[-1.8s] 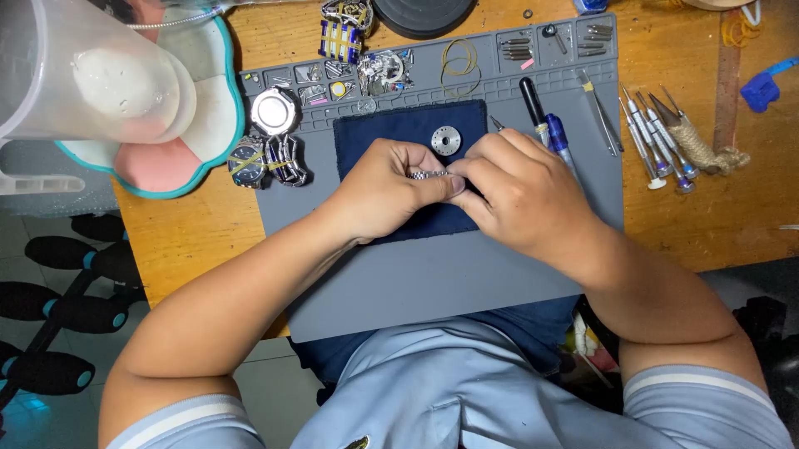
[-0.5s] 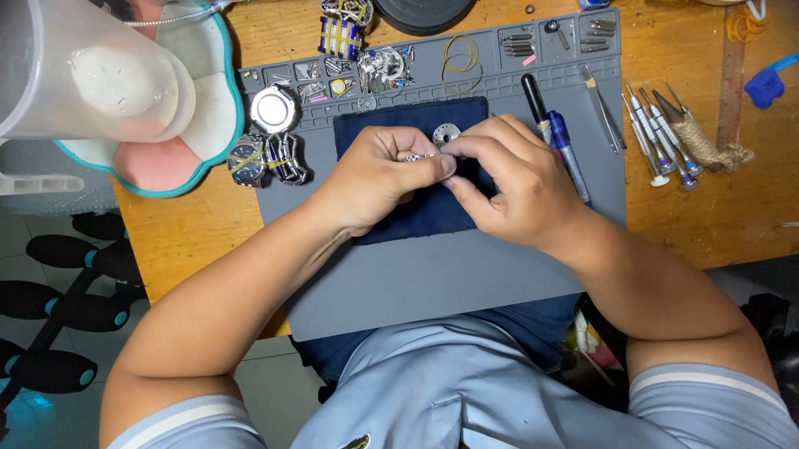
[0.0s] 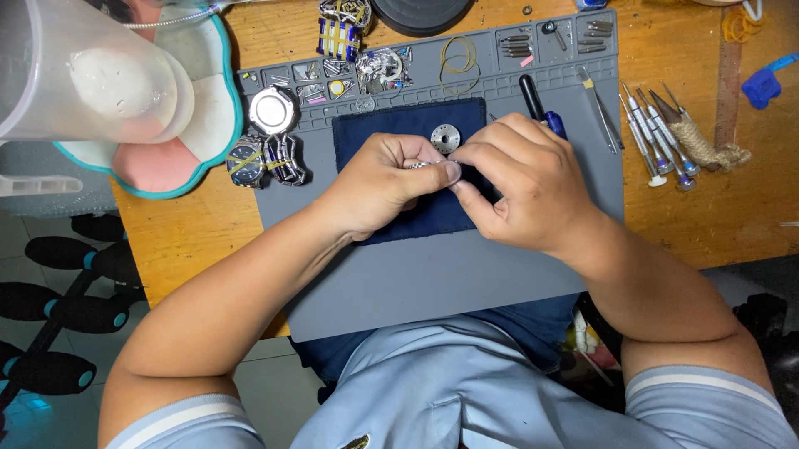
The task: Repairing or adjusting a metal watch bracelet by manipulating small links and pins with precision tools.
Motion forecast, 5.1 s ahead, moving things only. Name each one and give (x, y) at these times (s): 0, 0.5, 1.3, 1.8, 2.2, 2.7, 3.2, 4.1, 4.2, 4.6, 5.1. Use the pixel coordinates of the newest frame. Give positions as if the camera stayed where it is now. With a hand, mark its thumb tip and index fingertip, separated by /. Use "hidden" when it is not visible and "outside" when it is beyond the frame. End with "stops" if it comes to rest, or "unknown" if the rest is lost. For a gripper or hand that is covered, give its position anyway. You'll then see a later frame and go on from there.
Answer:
silver metal watch bracelet: (427, 163) (446, 162) (432, 165) (427, 170) (427, 175) (451, 168) (449, 172) (423, 167) (424, 167) (453, 176) (435, 171)
right hand: (457, 172)/(456, 161) (443, 171)/(443, 152) (449, 170)/(450, 160) (448, 173)/(452, 166) (451, 178)/(462, 184) (445, 181)/(442, 169) (450, 179)/(447, 166) (451, 176)/(447, 162) (445, 184)/(441, 157) (441, 188)/(441, 164) (448, 182)/(449, 169)

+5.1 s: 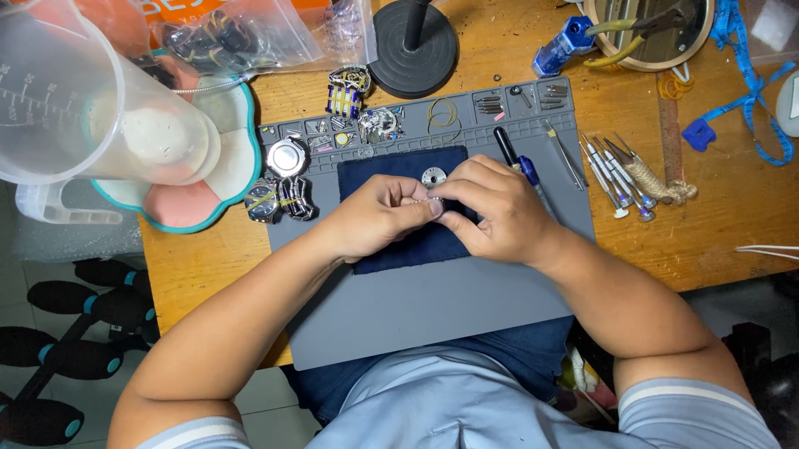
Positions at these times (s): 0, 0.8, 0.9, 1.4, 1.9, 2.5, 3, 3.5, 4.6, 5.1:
silver metal watch bracelet: (424, 201) (413, 199) (413, 199) (427, 198) (428, 194) (430, 193) (432, 196) (437, 196) (447, 201) (448, 203)
left hand: (437, 205)/(431, 218) (431, 207)/(422, 215) (431, 205)/(421, 213) (424, 199)/(425, 207) (419, 192)/(418, 204) (421, 183)/(423, 203) (426, 188)/(424, 208) (429, 194)/(440, 206) (436, 197)/(453, 197) (434, 201)/(450, 210)
right hand: (435, 208)/(435, 197) (431, 209)/(435, 197) (431, 208)/(435, 195) (434, 203)/(440, 191) (436, 199)/(441, 185) (436, 196)/(443, 186) (434, 197)/(439, 190) (442, 192)/(441, 186) (437, 194)/(438, 186) (435, 199)/(439, 188)

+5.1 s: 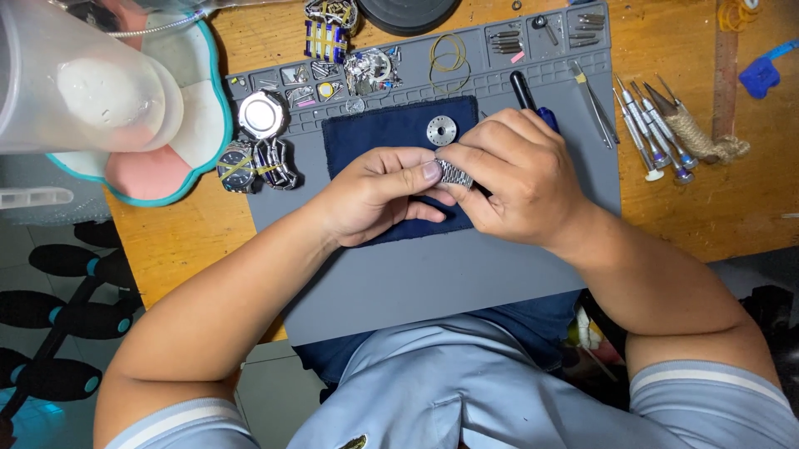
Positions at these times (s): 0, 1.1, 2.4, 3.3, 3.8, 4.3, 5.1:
silver metal watch bracelet: (453, 173) (439, 186) (431, 194) (427, 172) (431, 169) (433, 169) (433, 187)
left hand: (436, 171)/(456, 179) (447, 193)/(444, 190) (450, 214)/(455, 182) (442, 186)/(416, 149) (432, 176)/(421, 162) (436, 179)/(418, 158) (446, 191)/(442, 173)
right hand: (437, 170)/(441, 157) (441, 177)/(434, 172) (440, 201)/(435, 176) (439, 168)/(435, 153) (437, 179)/(441, 151) (439, 177)/(445, 156) (439, 183)/(435, 183)

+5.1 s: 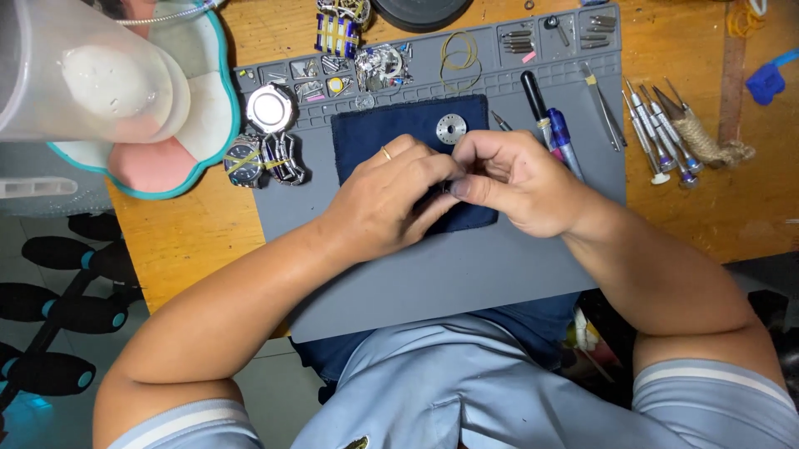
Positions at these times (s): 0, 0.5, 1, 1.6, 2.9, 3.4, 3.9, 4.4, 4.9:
silver metal watch bracelet: (447, 186) (471, 168) (468, 199) (458, 206) (438, 172) stops
left hand: (461, 190)/(458, 172) (442, 179)/(461, 164) (454, 208)/(492, 188) (453, 214)/(471, 198) (445, 187)/(445, 165) (453, 182)/(443, 168) (454, 182)/(441, 165) stops
right hand: (452, 182)/(447, 182) (466, 176)/(462, 166) (477, 213)/(457, 189) (456, 218)/(444, 183) (461, 174)/(466, 158) (461, 167)/(466, 160) (462, 169)/(464, 169) (467, 175)/(475, 161) (468, 164)/(475, 138)

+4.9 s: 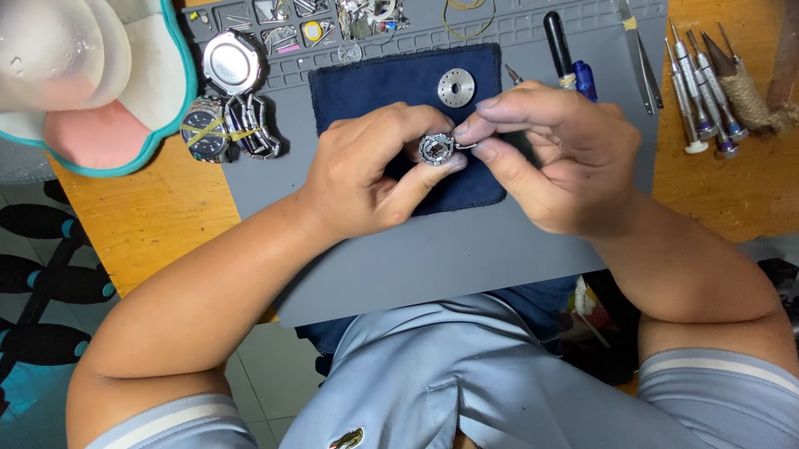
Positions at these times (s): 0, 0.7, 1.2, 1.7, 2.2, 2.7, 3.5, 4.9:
silver metal watch bracelet: (438, 148) (450, 165) (442, 159) (446, 207) (451, 209) (443, 174) (462, 201) (406, 63)
left hand: (457, 157)/(445, 135) (463, 172)/(460, 148) (453, 164)/(448, 136) (437, 212)/(452, 182) (442, 215)/(458, 188) (452, 178)/(448, 150) (469, 218)/(468, 194) (404, 69)/(415, 62)
right hand: (478, 140)/(488, 107) (476, 133)/(513, 113) (472, 151)/(472, 145) (487, 207)/(473, 193) (485, 205)/(487, 195) (475, 161)/(469, 159) (471, 7)/(512, 6) (436, 172)/(419, 181)

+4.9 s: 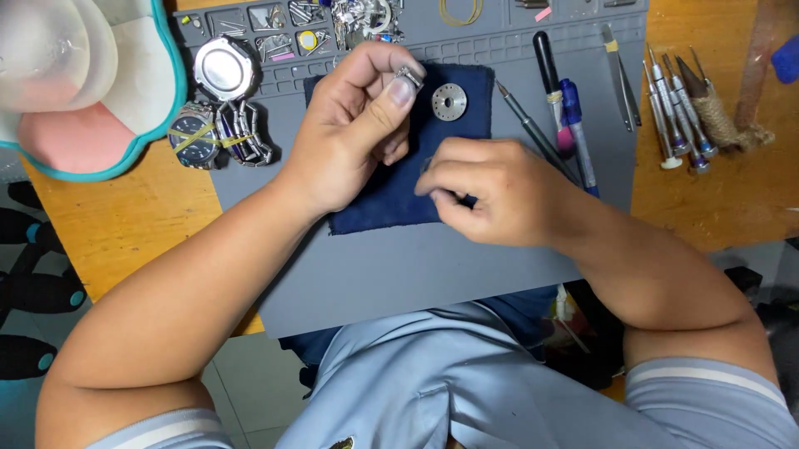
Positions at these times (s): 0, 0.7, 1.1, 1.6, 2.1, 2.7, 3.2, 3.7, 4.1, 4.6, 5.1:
silver metal watch bracelet: (408, 80) (442, 131) (457, 144) (452, 134) (438, 123) (449, 123) (454, 130) (448, 120) (440, 113) (429, 92) (432, 99)
thin yellow rubber band: hidden (494, 114) (459, 142) (456, 138) (435, 154) (443, 161) (451, 167) (455, 172) (459, 153) (454, 144) (438, 150)
left hand: (406, 86)/(417, 79) (443, 143)/(447, 128) (452, 160)/(453, 146) (445, 147)/(454, 132) (423, 135)/(441, 105) (452, 139)/(447, 126) (453, 147)/(457, 132) (448, 140)/(450, 112) (441, 129)/(439, 102) (432, 113)/(423, 83) (421, 113)/(436, 91)
right hand: (436, 185)/(419, 194) (480, 144)/(512, 69) (440, 191)/(479, 107) (436, 173)/(475, 101) (437, 177)/(455, 156) (445, 173)/(438, 162) (457, 175)/(458, 174) (480, 216)/(471, 212) (506, 179)/(494, 195) (500, 178)/(495, 197) (471, 160)/(465, 175)

